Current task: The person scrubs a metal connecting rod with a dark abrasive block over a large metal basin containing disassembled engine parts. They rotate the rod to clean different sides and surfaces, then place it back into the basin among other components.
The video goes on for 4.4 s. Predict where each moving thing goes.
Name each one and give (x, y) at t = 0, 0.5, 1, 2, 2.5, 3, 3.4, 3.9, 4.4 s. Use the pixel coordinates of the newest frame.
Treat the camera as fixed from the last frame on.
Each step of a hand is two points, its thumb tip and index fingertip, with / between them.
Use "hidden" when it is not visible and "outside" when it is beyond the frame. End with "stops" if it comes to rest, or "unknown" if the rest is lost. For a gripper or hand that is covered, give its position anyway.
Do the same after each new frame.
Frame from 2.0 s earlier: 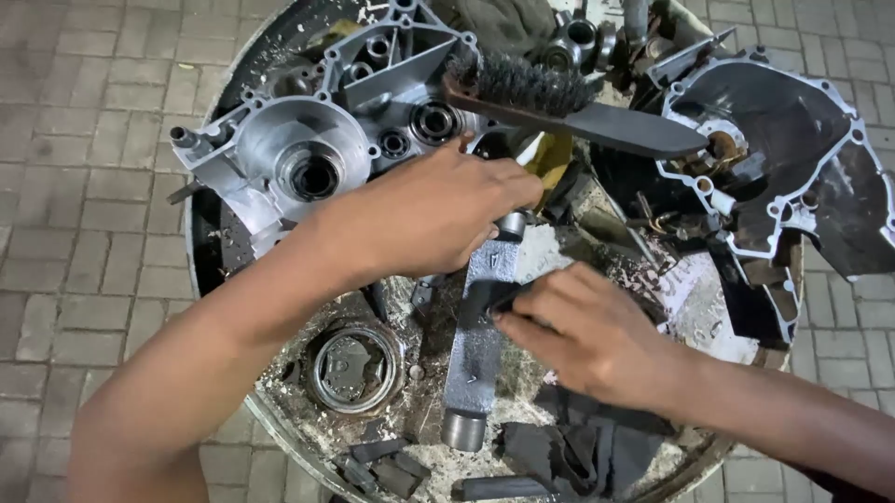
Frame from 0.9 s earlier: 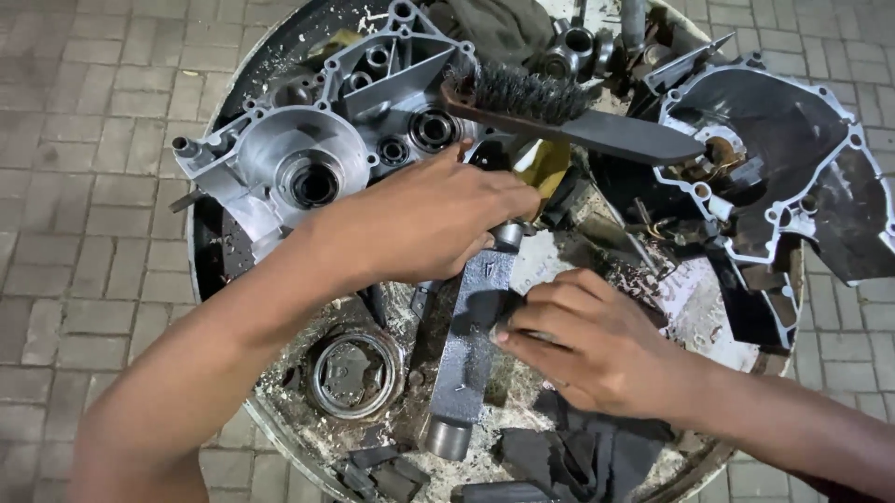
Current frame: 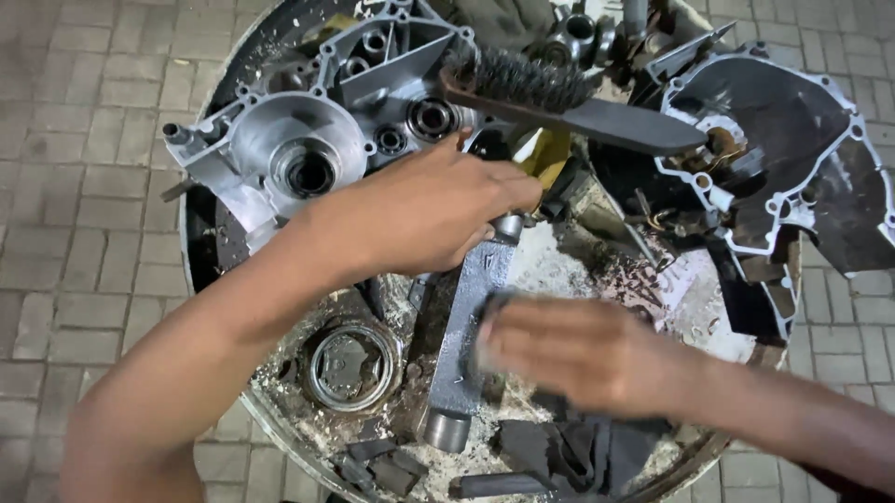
dark abrasive block: (489, 324) (494, 324) (491, 333) (491, 293) (487, 285) (484, 301) (465, 352) (464, 363) (459, 359)
left hand: (463, 206)/(533, 210) (472, 223)/(539, 205) (483, 234)/(539, 209) (482, 234)/(544, 195) (480, 235)/(540, 199) (475, 226)/(542, 200) (476, 229)/(543, 190) (472, 213)/(540, 204) (474, 212)/(540, 204)
right hand: (547, 327)/(477, 355) (520, 335)/(492, 352) (559, 341)/(484, 363) (569, 293)/(496, 327) (509, 311)/(513, 311) (499, 326)/(474, 332) (467, 409)/(462, 401) (482, 430)/(466, 424) (480, 415)/(439, 405)

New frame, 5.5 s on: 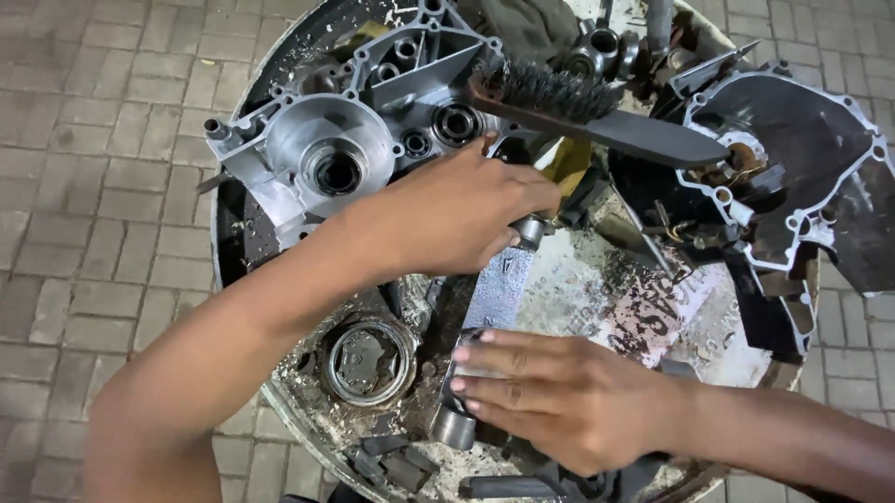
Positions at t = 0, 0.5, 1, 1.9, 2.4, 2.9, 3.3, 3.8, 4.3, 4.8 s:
dark abrasive block: (466, 366) (470, 364) (473, 362) (510, 277) (512, 277) (517, 274) (490, 345) (533, 271) (499, 307) (514, 292)
left hand: (504, 231)/(563, 205) (506, 237)/(562, 207) (505, 239)/(563, 201) (498, 231)/(556, 204) (497, 232)/(558, 201) (503, 235)/(558, 202) (502, 238)/(554, 203) (494, 248)/(541, 202) (486, 213)/(564, 189) (493, 221)/(568, 188)
right hand: (502, 425)/(469, 413) (521, 404)/(468, 407) (520, 377)/(451, 385) (516, 309)/(514, 322) (544, 335)/(537, 352) (565, 328)/(504, 342) (536, 371)/(502, 360) (553, 308)/(547, 283) (521, 318)/(503, 322) (521, 323)/(524, 328)

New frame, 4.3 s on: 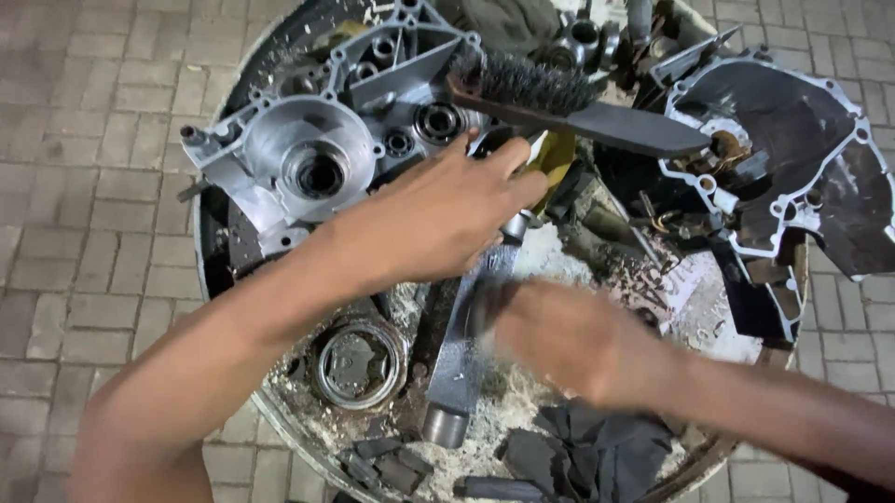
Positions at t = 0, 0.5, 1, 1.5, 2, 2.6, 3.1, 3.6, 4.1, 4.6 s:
metal connecting rod: (470, 310) (474, 308) (476, 306) (470, 311) (475, 311) (470, 325) (463, 341) (461, 341) (462, 330) (461, 339)
dark abrasive block: (487, 307) (501, 291) (501, 276) (491, 301) (493, 325) (485, 302) (480, 314) (478, 315) (477, 310) (473, 307)
left hand: (471, 214)/(546, 186) (478, 221)/(551, 185) (491, 233)/(553, 187) (483, 234)/(549, 186) (484, 239)/(551, 186) (490, 238)/(551, 189) (488, 239)/(549, 188) (478, 234)/(553, 187) (468, 236)/(551, 187) (474, 229)/(539, 205)
right hand: (508, 317)/(490, 322) (509, 322)/(511, 327) (546, 318)/(526, 333) (500, 332)/(534, 369) (516, 341)/(523, 362) (505, 333)/(496, 343) (498, 347)/(481, 350) (490, 353)/(481, 351) (481, 350)/(482, 357) (491, 350)/(458, 350)

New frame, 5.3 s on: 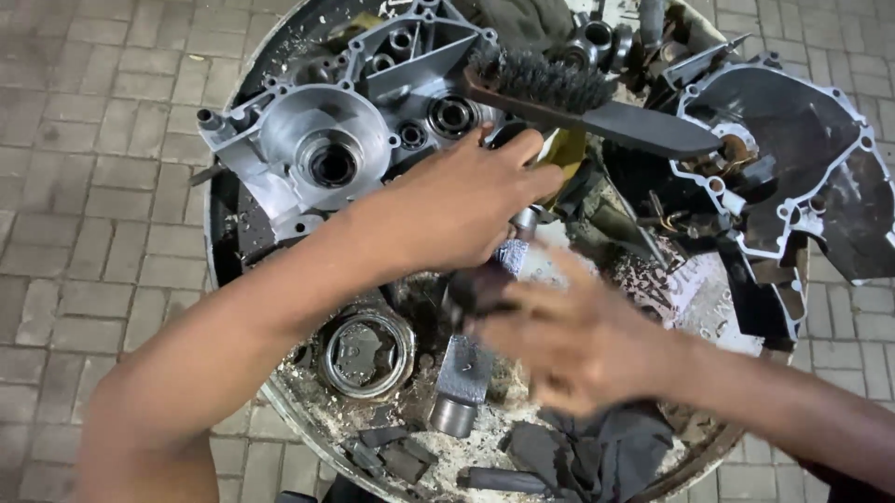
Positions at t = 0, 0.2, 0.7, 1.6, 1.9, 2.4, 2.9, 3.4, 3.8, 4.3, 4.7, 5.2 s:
metal connecting rod: (468, 349) (489, 294) (484, 291) (479, 312) (477, 301) (475, 307) (487, 291) (485, 285) (475, 310) (483, 306) (481, 305) (486, 299)
dark abrasive block: (475, 293) (461, 319) (447, 328) (513, 274) (505, 314) (489, 292) (468, 336) (479, 316) (489, 292) (513, 271) (511, 285) (484, 348)
left hand: (482, 223)/(563, 188) (490, 229)/(563, 189) (482, 226)/(561, 190) (495, 235)/(563, 187) (493, 237)/(559, 194) (503, 239)/(559, 196) (501, 241)/(565, 191) (497, 241)/(565, 192) (501, 242)/(562, 190) stops
right hand: (510, 384)/(463, 341) (516, 397)/(467, 358) (506, 395)/(460, 349) (518, 309)/(517, 305) (501, 344)/(514, 348) (506, 348)/(477, 334) (482, 407)/(462, 396) (495, 373)/(466, 356) (497, 352)/(491, 342) (521, 319)/(518, 315) (513, 345)/(513, 334) (491, 392)/(487, 384)

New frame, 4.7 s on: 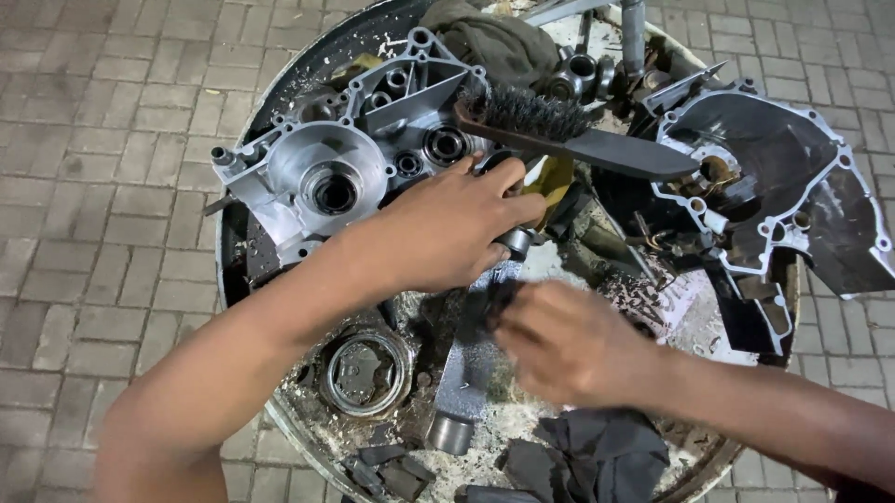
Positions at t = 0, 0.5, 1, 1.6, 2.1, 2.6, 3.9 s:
dark abrasive block: (501, 305) (476, 366) (499, 293) (479, 375) (497, 293) (477, 363) (495, 298)
right hand: (504, 363)/(504, 352) (482, 409)/(479, 401) (493, 357)/(488, 334) (481, 419)/(488, 415) (499, 353)/(502, 348) (508, 385)/(509, 407) (492, 337)/(499, 344)

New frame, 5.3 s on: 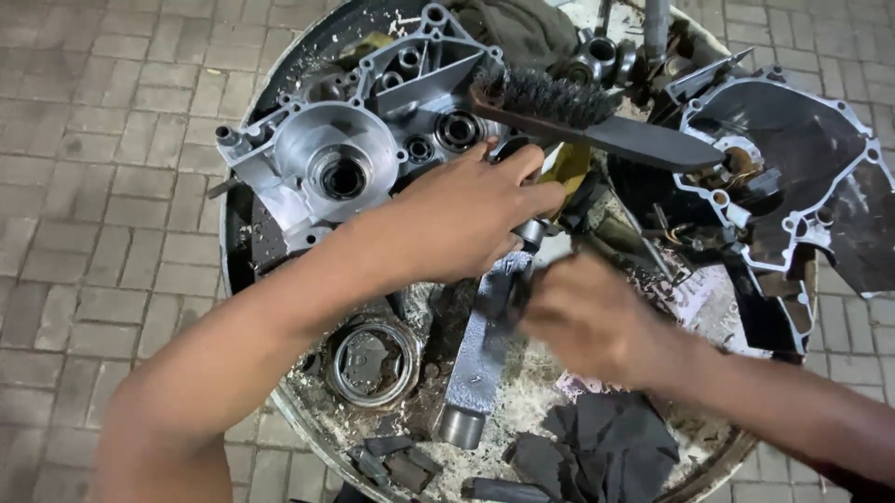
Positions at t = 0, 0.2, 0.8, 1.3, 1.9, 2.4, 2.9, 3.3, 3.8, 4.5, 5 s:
metal connecting rod: (489, 316) (489, 317) (491, 314) (487, 318) (491, 312) (485, 319) (490, 314) (491, 316) (488, 319) (478, 335) (485, 315)
dark abrasive block: (519, 293) (506, 327) (495, 361) (514, 282) (492, 348) (505, 292) (501, 356) (494, 364) (511, 288) (485, 298) (449, 366)
right hand: (531, 325)/(521, 341) (514, 364)/(507, 372) (517, 380)/(518, 418) (530, 313)/(507, 324) (500, 373)/(490, 378) (524, 318)/(518, 330) (500, 386)/(495, 395) (506, 385)/(494, 392) (540, 311)/(517, 315) (508, 372)/(479, 321) (511, 482)/(440, 375)

